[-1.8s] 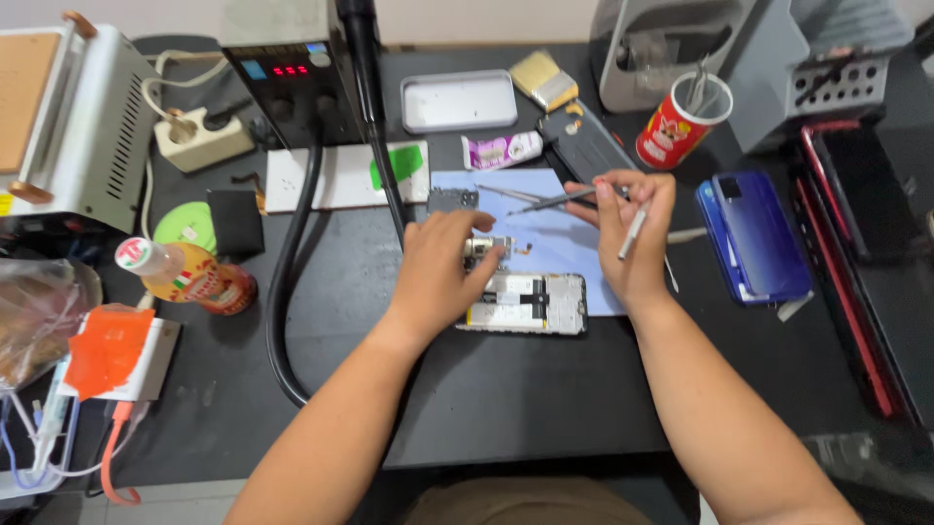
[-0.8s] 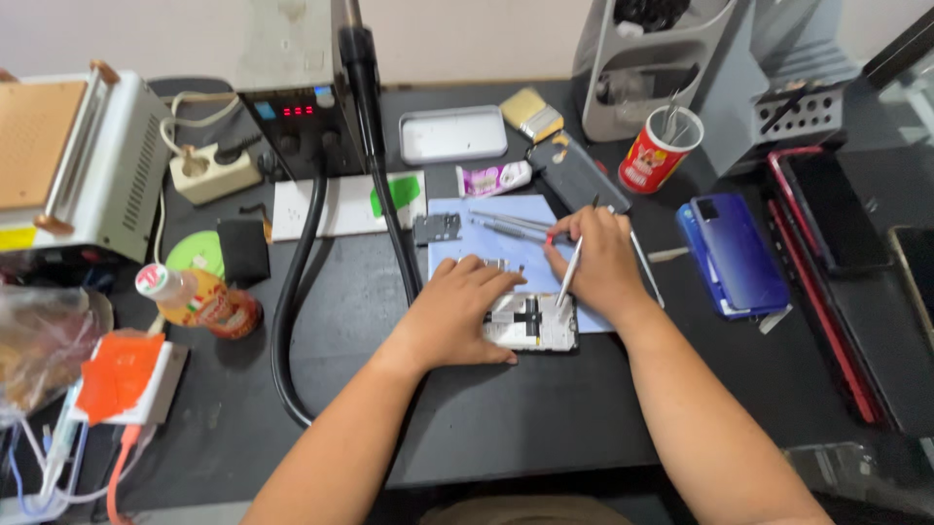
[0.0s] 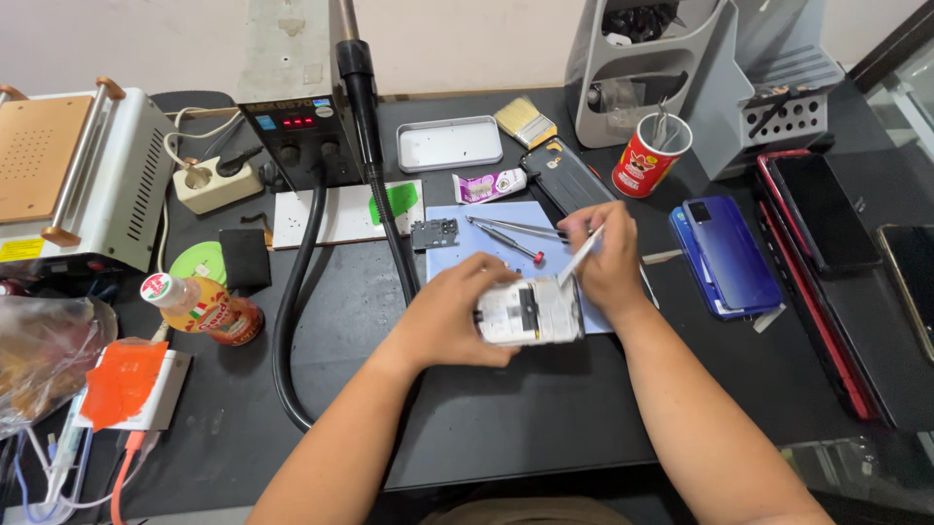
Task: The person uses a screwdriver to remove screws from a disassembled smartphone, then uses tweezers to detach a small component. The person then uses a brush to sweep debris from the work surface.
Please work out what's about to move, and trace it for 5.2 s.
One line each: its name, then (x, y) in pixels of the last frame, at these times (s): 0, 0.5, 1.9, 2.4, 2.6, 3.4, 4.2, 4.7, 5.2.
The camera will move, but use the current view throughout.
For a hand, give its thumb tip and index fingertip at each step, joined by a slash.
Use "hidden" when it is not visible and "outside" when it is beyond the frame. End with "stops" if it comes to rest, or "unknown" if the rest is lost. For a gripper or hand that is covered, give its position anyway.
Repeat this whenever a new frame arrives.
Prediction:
opened smartphone frame with battery: (525, 312) (506, 257) (447, 231) (434, 232) (427, 226) (421, 224) (420, 221) (409, 219) (420, 223)
black screwdriver with red cap: (508, 242) (508, 242) (508, 242) (508, 242) (508, 242) (508, 242) (487, 248) (516, 228) (506, 254)
slim silver precision knife: (581, 255) (636, 262) (549, 256) (527, 226) (519, 226) (511, 256) (501, 244) stops
left hand: (511, 352)/(516, 282) (508, 300)/(477, 234) (439, 244)/(429, 194) (389, 226)/(445, 201) (379, 230)/(429, 195) (368, 232)/(411, 191) (367, 227)/(409, 185) (363, 219)/(404, 185) (380, 222)/(410, 192)
right hand: (572, 217)/(594, 223) (613, 213)/(594, 198) (538, 256)/(544, 264) (547, 240)/(544, 233) (542, 241)/(541, 229) (522, 265)/(523, 248) (513, 263)/(508, 247) (547, 235)/(548, 242) (518, 259)/(538, 262)

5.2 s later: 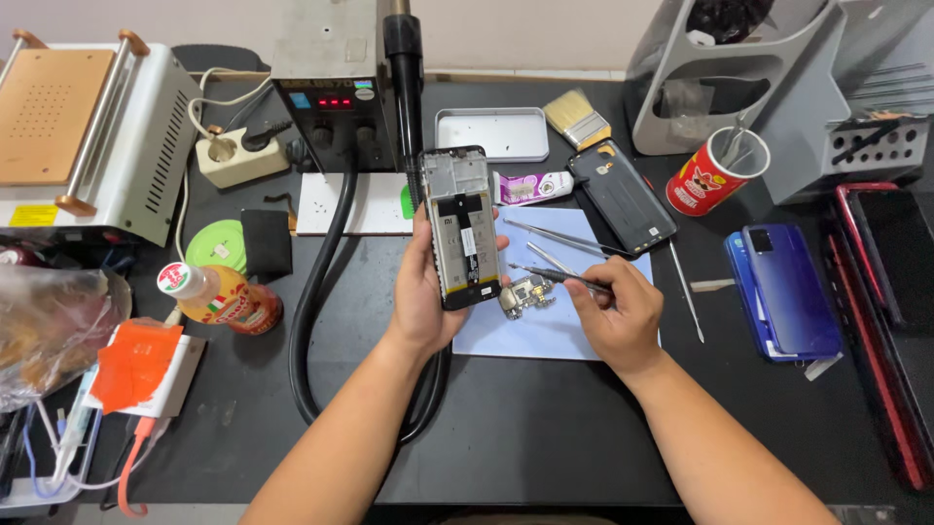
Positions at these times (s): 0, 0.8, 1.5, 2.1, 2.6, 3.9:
opened smartphone frame with battery: (463, 227) (468, 234) (458, 228) (463, 230) (493, 237) (471, 231)
black screwdriver with red cap: (562, 279) (528, 311) (548, 307) (546, 307) (549, 302) (537, 302)
left hand: (421, 223)/(454, 192) (429, 230)/(465, 202) (414, 223)/(473, 197) (422, 224)/(470, 195) (470, 252)/(483, 213) (443, 236)/(453, 199)
right hand: (565, 276)/(587, 282) (527, 318)/(554, 302) (549, 307)/(577, 304) (541, 309)/(568, 304) (538, 304)/(555, 288) (534, 318)/(545, 295)

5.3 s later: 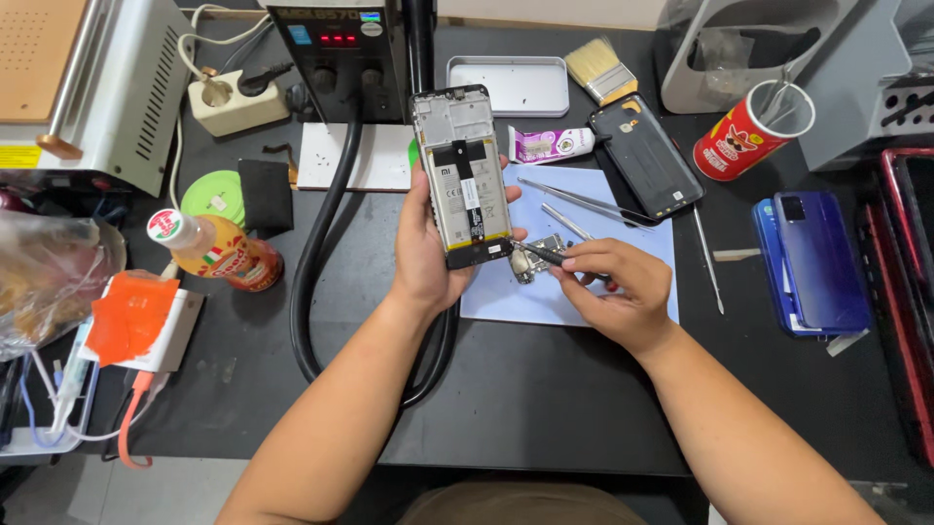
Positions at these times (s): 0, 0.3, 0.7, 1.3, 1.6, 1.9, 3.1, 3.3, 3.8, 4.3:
opened smartphone frame with battery: (463, 176) (471, 180) (470, 178) (472, 179) (472, 181) (471, 181) (466, 178) (476, 179) (500, 184) (510, 184)
black screwdriver with red cap: (555, 258) (549, 269) (554, 275) (536, 270) (536, 270) (536, 271) (551, 270) (546, 276) (544, 276) (560, 277)
left hand: (413, 169)/(479, 144) (421, 171)/(482, 143) (419, 171)/(486, 144) (421, 171)/(488, 144) (425, 173)/(490, 147) (424, 172)/(492, 148) (419, 171)/(486, 145) (434, 179)/(461, 143) (468, 196)/(481, 153) (490, 211)/(497, 164)
right hand: (557, 268)/(573, 260) (538, 281)/(543, 257) (542, 281)/(542, 261) (545, 275)/(543, 257) (541, 279)/(542, 259) (543, 278)/(541, 260) (547, 277)/(556, 258) (542, 284)/(552, 265) (537, 283)/(544, 264) (541, 273)/(547, 265)

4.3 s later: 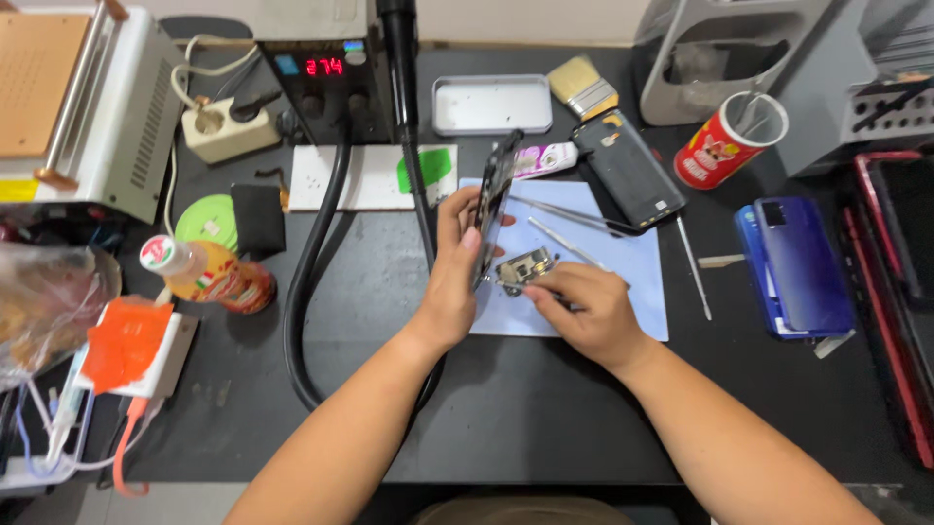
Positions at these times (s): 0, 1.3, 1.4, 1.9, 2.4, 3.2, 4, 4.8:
opened smartphone frame with battery: (495, 207) (495, 211) (494, 211) (491, 208) (472, 210) (474, 213) (456, 204) (488, 209)
black screwdriver with red cap: (547, 295) (537, 292) (537, 293) (538, 294) (540, 286) (534, 287) (550, 273) (554, 279)
left hand: (475, 234)/(482, 188) (475, 228)/(484, 188) (473, 227)/(484, 186) (467, 221)/(476, 183) (428, 203)/(461, 174) (431, 200)/(493, 185) (409, 193)/(468, 169) (462, 219)/(475, 184)
right hand: (529, 291)/(535, 283) (530, 302)/(531, 275) (529, 309)/(531, 279) (529, 307)/(528, 285) (527, 297)/(530, 272) (524, 298)/(530, 275) (537, 280)/(543, 260) (538, 277)/(541, 263)

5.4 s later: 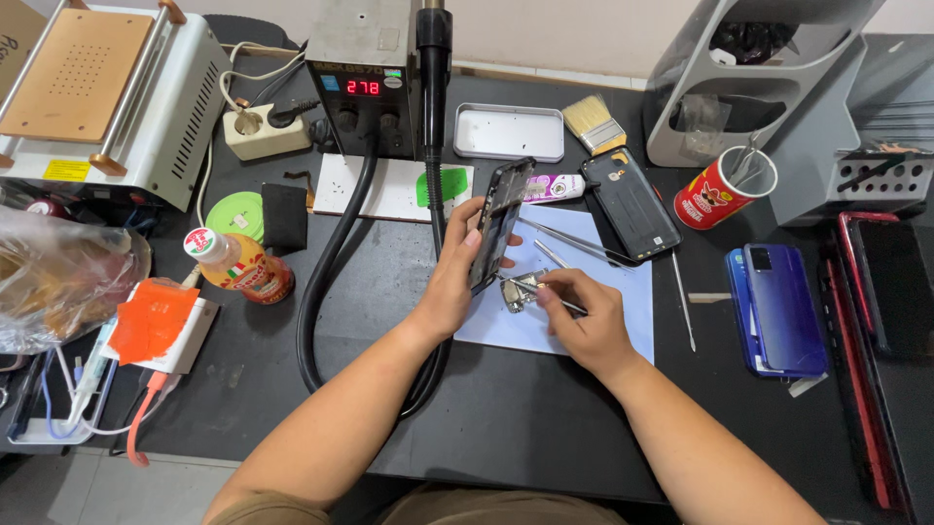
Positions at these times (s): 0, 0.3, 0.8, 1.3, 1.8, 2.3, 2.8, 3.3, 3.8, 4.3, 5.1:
opened smartphone frame with battery: (499, 225) (491, 221) (485, 216) (471, 212) (467, 211) (471, 213) stops
left hand: (475, 232)/(489, 199) (463, 225)/(479, 193) (455, 218)/(471, 187) (439, 210)/(456, 180) (425, 204)/(466, 177) (429, 205)/(469, 180) (431, 205)/(469, 179) (432, 204)/(472, 180) (438, 209)/(459, 179) stops

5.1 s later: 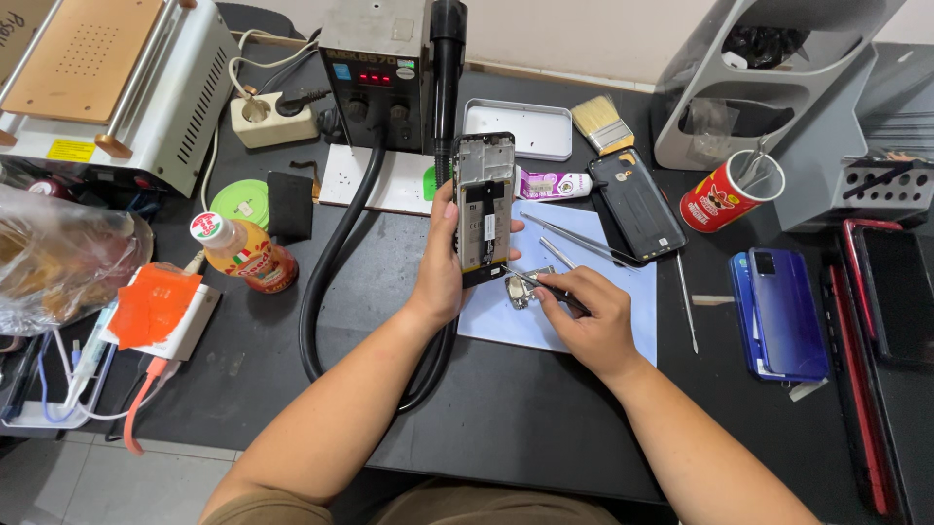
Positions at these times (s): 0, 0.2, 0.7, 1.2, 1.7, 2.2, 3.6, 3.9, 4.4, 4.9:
opened smartphone frame with battery: (485, 209) (484, 209) (485, 208) (511, 218) (512, 219) (498, 211) (485, 209) (486, 212) (510, 227) (522, 233)
black screwdriver with red cap: (550, 289) (550, 289) (549, 289) (551, 290) (551, 290) (549, 291) (573, 293) (568, 299) (552, 315) (541, 314)
left hand: (451, 203)/(473, 174) (449, 203)/(471, 174) (450, 202)/(474, 175) (485, 230)/(500, 195) (487, 230)/(502, 196) (469, 217)/(487, 185) (444, 199)/(480, 173) (446, 193)/(502, 181) (477, 214)/(504, 191) (489, 221)/(517, 199)
right hand: (537, 292)/(540, 277) (539, 290)/(541, 275) (540, 290)/(543, 275) (538, 291)/(548, 270) (538, 294)/(547, 269) (537, 297)/(541, 278) (556, 285)/(547, 272) (540, 296)/(546, 277) (525, 307)/(535, 279) (527, 314)/(536, 289)

